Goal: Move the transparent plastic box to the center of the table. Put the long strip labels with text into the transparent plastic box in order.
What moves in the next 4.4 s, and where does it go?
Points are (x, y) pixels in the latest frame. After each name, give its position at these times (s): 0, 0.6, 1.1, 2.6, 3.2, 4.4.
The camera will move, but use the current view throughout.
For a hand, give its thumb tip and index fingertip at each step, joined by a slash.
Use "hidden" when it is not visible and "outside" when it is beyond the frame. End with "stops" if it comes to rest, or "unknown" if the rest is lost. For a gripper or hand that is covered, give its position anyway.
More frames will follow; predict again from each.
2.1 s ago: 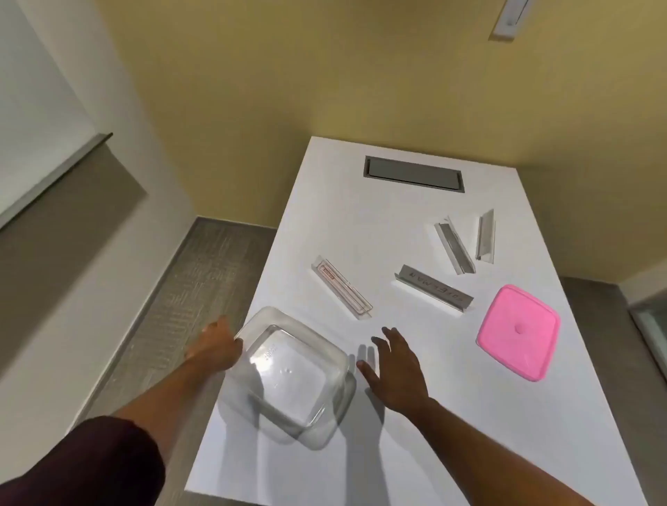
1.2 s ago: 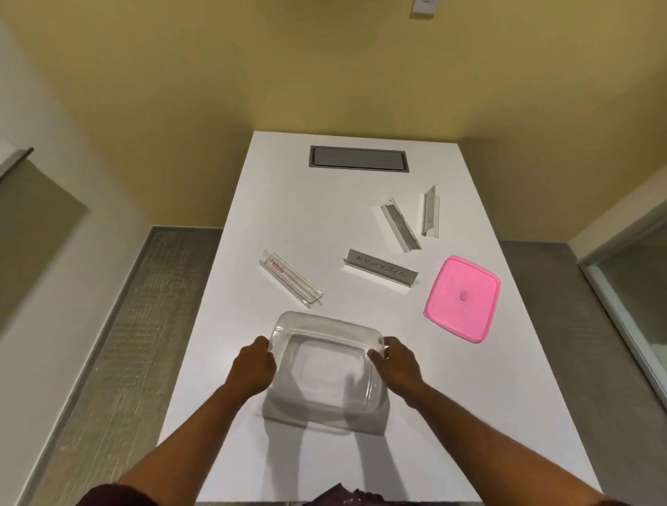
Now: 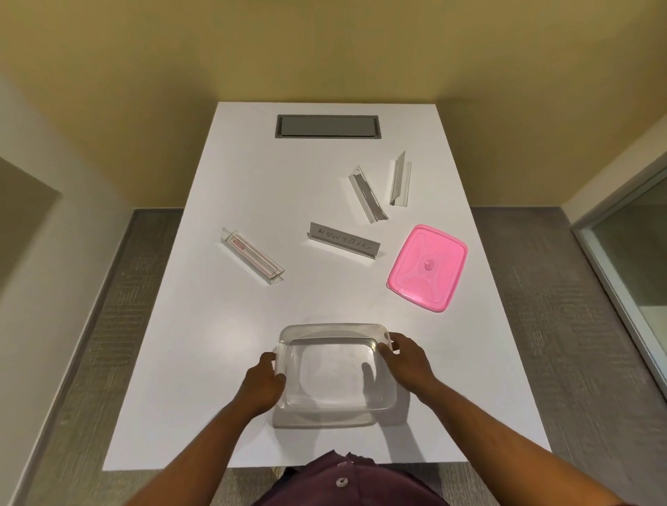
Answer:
strip label reading DOG: (252, 256) (252, 256) (252, 254) (324, 310) (329, 350) (326, 353)
left hand: (277, 376)/(277, 360) (241, 298)/(239, 304) (225, 238)/(212, 234) (283, 306)/(284, 297) (299, 345)/(298, 331) (290, 355)/(294, 348)
right hand: (380, 343)/(384, 339) (320, 289)/(324, 286) (268, 266)/(276, 271) (364, 282)/(358, 291) (357, 356)/(352, 327) (367, 354)/(353, 344)

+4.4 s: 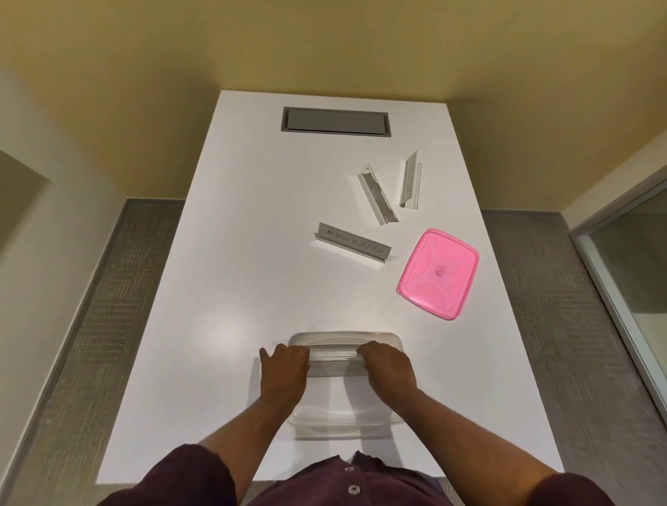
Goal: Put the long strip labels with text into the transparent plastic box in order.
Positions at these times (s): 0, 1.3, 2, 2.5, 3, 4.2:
strip label reading SUPERMAN: (353, 243) (353, 243) (352, 241) (330, 241) (337, 284) (343, 364)
left hand: (299, 363)/(303, 356) (301, 245)/(299, 238) (328, 236)/(313, 221) (345, 252)/(341, 251) (323, 305)/(323, 282) (299, 366)/(319, 345)
right hand: (379, 364)/(363, 353) (390, 257)/(388, 257) (389, 246)/(384, 245) (357, 277)/(354, 277) (364, 294)/(390, 260) (388, 371)/(378, 371)

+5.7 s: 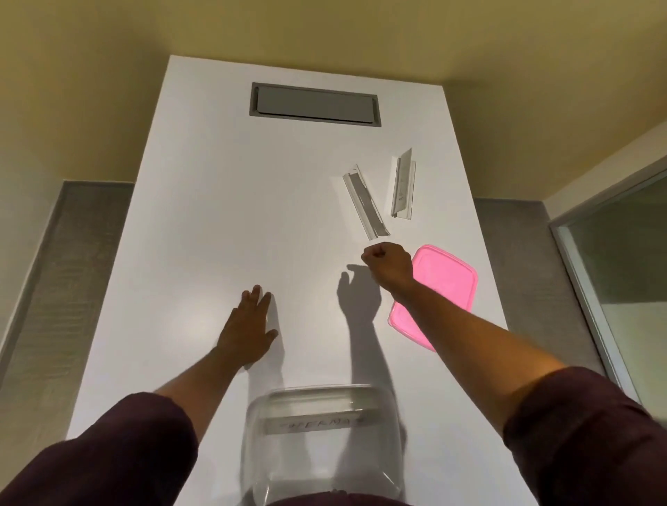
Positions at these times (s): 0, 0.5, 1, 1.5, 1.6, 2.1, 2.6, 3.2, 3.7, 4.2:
strip label reading ELEPHANT: (366, 202) (362, 197) (368, 211) (358, 269) (350, 281) (321, 330) (321, 461) (327, 471) (327, 464) (326, 464)
left hand: (276, 330)/(264, 293) (279, 332)/(266, 292) (280, 331)/(267, 291) (336, 312)/(316, 285) (357, 309)/(325, 286) (344, 367)/(308, 333) (323, 481)/(327, 433) (308, 485)/(311, 442) (288, 473)/(299, 453) (284, 464)/(295, 449)
right hand: (366, 259)/(366, 264) (359, 226)/(380, 220) (370, 240)/(379, 241) (362, 305)/(374, 298) (353, 321)/(363, 309) (333, 423)/(332, 389) (351, 472)/(339, 416) (352, 482)/(344, 439) (357, 461)/(346, 438) (363, 462)/(353, 445)

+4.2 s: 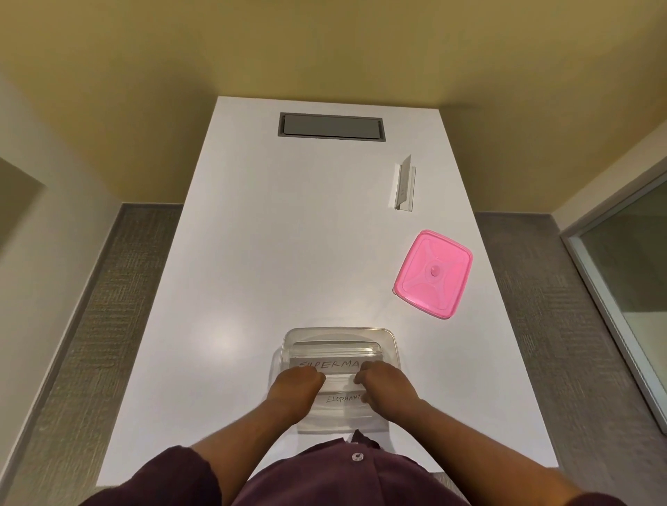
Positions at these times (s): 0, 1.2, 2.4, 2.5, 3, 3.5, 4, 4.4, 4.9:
strip label reading BATMAN: (404, 184) (404, 184) (382, 214) (376, 222) (346, 270) (345, 321) (343, 383) (343, 395) (340, 395)
left hand: (303, 391)/(312, 382) (295, 290)/(281, 263) (313, 271)/(303, 263) (325, 262)/(319, 259) (343, 290)/(337, 277) (322, 337)/(332, 316) (318, 382)/(336, 361) (320, 393)/(329, 375) (318, 393)/(323, 378)
right hand: (370, 397)/(362, 385) (385, 214)/(385, 216) (388, 234)/(390, 233) (381, 245)/(382, 241) (356, 309)/(355, 302) (375, 311)/(391, 280) (369, 380)/(362, 361) (368, 393)/(360, 373) (369, 390)/(358, 376)

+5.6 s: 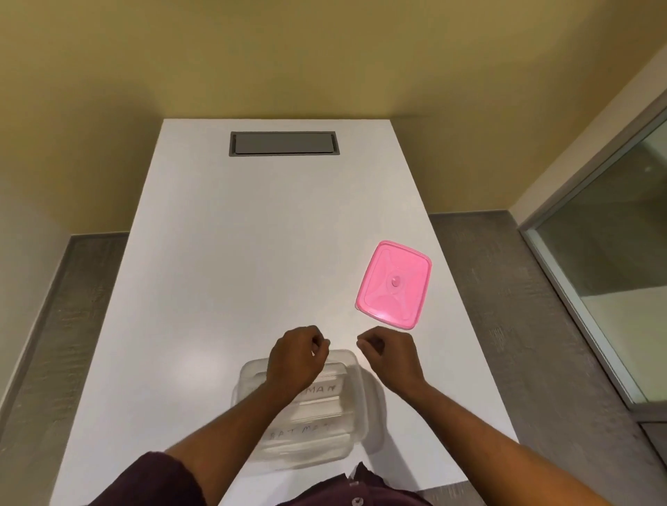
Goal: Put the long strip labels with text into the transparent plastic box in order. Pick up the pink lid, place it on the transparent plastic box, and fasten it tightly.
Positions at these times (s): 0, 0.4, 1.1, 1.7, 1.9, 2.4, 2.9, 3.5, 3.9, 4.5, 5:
pink plastic lid: (394, 284) (395, 283) (395, 287) (366, 277) (342, 281) (309, 310) (310, 358) (306, 392) stops
left hand: (326, 340)/(321, 350) (349, 298)/(351, 302) (371, 297)/(365, 291) (327, 262)/(322, 254) (293, 270)/(284, 263) (244, 318)/(246, 311) (245, 371)/(244, 368) (238, 407)/(232, 431) (240, 410)/(238, 421) (242, 413)/(237, 414) (242, 416)/(236, 410)
right hand: (360, 345)/(359, 346) (403, 310)/(409, 304) (424, 313)/(424, 304) (400, 321)/(391, 316) (372, 329)/(360, 327) (366, 310)/(346, 324) (359, 345)/(357, 346) (354, 380)/(362, 374) (353, 382)/(358, 376) stops

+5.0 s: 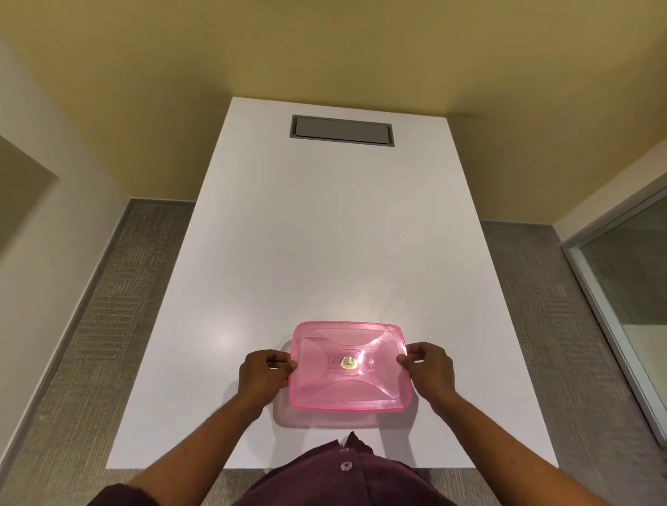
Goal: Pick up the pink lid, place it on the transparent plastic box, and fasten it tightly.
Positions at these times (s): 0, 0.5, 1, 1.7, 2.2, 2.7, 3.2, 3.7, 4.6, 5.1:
transparent plastic box: (347, 379) (347, 377) (349, 379) (349, 378) (344, 365) (334, 387) (343, 384) (345, 384) (345, 369) (348, 357)
pink plastic lid: (348, 366) (348, 365) (348, 366) (349, 366) (344, 351) (331, 374) (340, 370) (343, 369) (346, 352) (350, 343)
left hand: (294, 368)/(289, 363) (290, 361)/(293, 360) (293, 367)/(290, 375) (291, 367)/(291, 372) (283, 328)/(283, 343) (294, 321)/(296, 320) (303, 314)/(304, 325) (301, 314)/(305, 325) (302, 312)/(299, 322) (302, 318)/(304, 319)
right hand: (398, 359)/(403, 356) (407, 358)/(403, 373) (405, 360)/(407, 374) (406, 363)/(410, 360) (320, 322)/(331, 300) (348, 332)/(365, 320) (320, 302)/(330, 315) (317, 301)/(329, 313) (381, 333)/(388, 341) (397, 343)/(391, 348)

